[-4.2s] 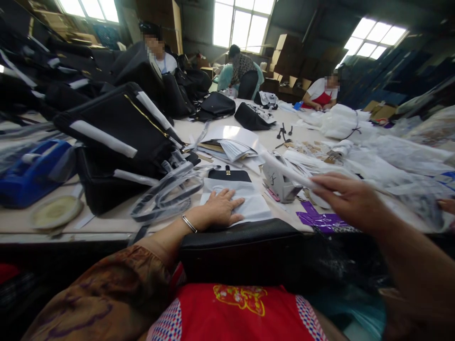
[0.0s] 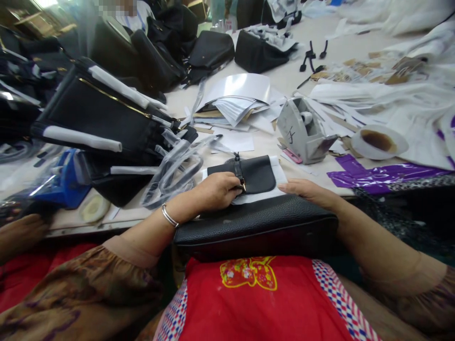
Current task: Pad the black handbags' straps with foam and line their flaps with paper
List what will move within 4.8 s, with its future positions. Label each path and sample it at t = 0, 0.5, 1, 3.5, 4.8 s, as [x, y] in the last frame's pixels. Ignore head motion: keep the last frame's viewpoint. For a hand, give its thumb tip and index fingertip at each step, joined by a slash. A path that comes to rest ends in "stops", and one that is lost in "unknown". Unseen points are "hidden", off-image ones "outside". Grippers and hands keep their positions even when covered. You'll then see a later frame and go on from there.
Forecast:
black handbag with buckle flap: [252, 223] [253, 224] [253, 223] [253, 225] [241, 220]
white flap lining paper: [263, 194] [262, 192] [262, 191] [249, 183] [249, 183]
thin white paper sheet: hidden hidden hidden [290, 142] [376, 123]
left hand: [240, 191]/[240, 195] [237, 189]/[233, 194] [240, 186]/[238, 187] [223, 172]/[220, 175] [230, 173]/[226, 174]

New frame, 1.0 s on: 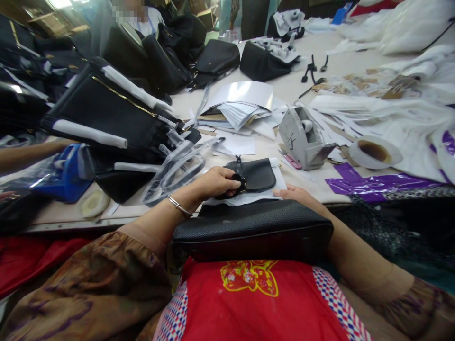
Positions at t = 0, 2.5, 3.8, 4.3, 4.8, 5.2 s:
black handbag with buckle flap: [252, 224] [253, 226] [241, 220] [249, 214] [247, 212] [251, 210]
white flap lining paper: [262, 195] [249, 187] stops
thin white paper sheet: hidden [292, 146] [374, 134] [396, 95] [386, 113] [390, 99]
left hand: [241, 187]/[239, 188] [225, 173]/[223, 175] [233, 173]/[229, 175] [233, 172]/[231, 176] [235, 172]/[231, 175] [238, 172]/[233, 176]
right hand: [272, 193]/[270, 193] [248, 201]/[247, 207] [440, 134]/[416, 141] [400, 93]/[406, 94] [404, 115]/[414, 115] [401, 113]/[411, 112]

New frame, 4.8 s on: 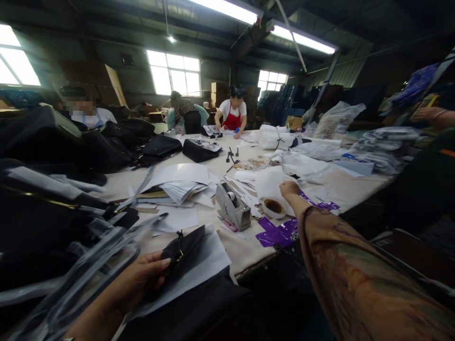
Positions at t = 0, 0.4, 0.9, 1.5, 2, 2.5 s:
black handbag with buckle flap: [188, 313] [193, 307] [182, 332] [186, 333] [195, 340] outside
thin white paper sheet: [272, 184] [269, 176] [265, 187] [260, 190] stops
left hand: [173, 261]/[170, 265] [176, 260]/[173, 265] [176, 263]/[172, 267] [166, 259]/[164, 264] [181, 283]/[176, 283] [180, 283]/[176, 282]
right hand: [278, 185]/[282, 184] [277, 184]/[281, 183] [276, 179]/[280, 177] [218, 239]/[214, 239] [189, 297]/[184, 298] [189, 298]/[194, 305]

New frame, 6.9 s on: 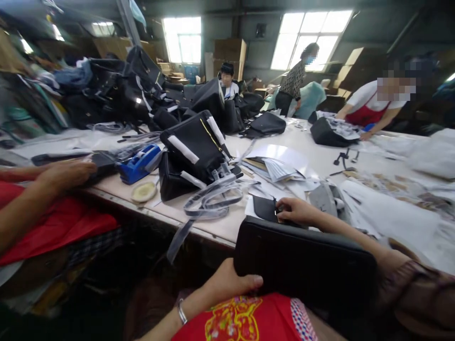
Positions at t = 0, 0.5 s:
black handbag with buckle flap: [302, 260] [293, 253]
left hand: [262, 281]/[257, 276] [241, 285]/[239, 276]

